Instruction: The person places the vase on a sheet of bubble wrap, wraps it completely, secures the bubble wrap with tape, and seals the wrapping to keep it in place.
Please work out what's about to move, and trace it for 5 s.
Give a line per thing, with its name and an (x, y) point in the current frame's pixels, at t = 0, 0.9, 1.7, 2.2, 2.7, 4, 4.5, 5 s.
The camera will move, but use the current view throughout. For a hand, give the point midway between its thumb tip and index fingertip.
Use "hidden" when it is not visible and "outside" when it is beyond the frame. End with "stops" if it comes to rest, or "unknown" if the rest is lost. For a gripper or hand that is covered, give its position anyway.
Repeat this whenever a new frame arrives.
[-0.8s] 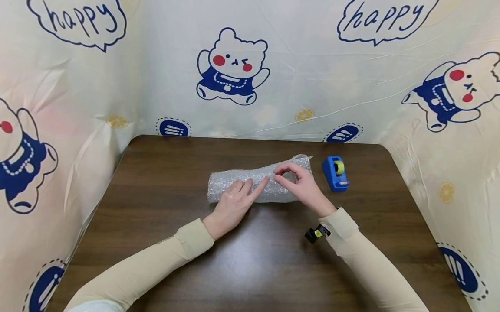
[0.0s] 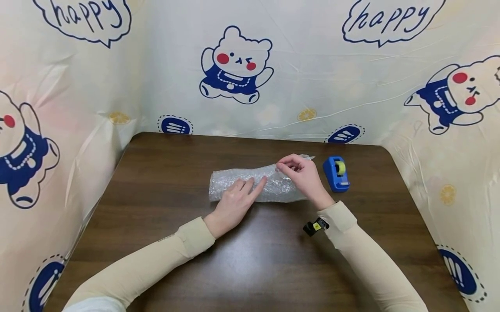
strip of clear tape: (277, 169) (276, 169) (268, 173) (271, 176) (273, 178) (276, 166) (271, 163) (268, 169)
right hand: (271, 165) (270, 167) (261, 171) (264, 177) (268, 181) (271, 165) (267, 166) (263, 171)

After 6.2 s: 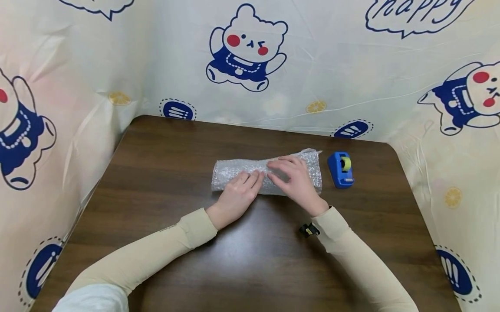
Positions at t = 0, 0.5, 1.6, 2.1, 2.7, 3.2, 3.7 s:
left hand: (252, 177) (252, 177) (257, 173) (258, 175) (258, 175) (259, 175) (263, 176)
right hand: (261, 171) (262, 172) (265, 176) (265, 178) (267, 184) (264, 181) (271, 189)

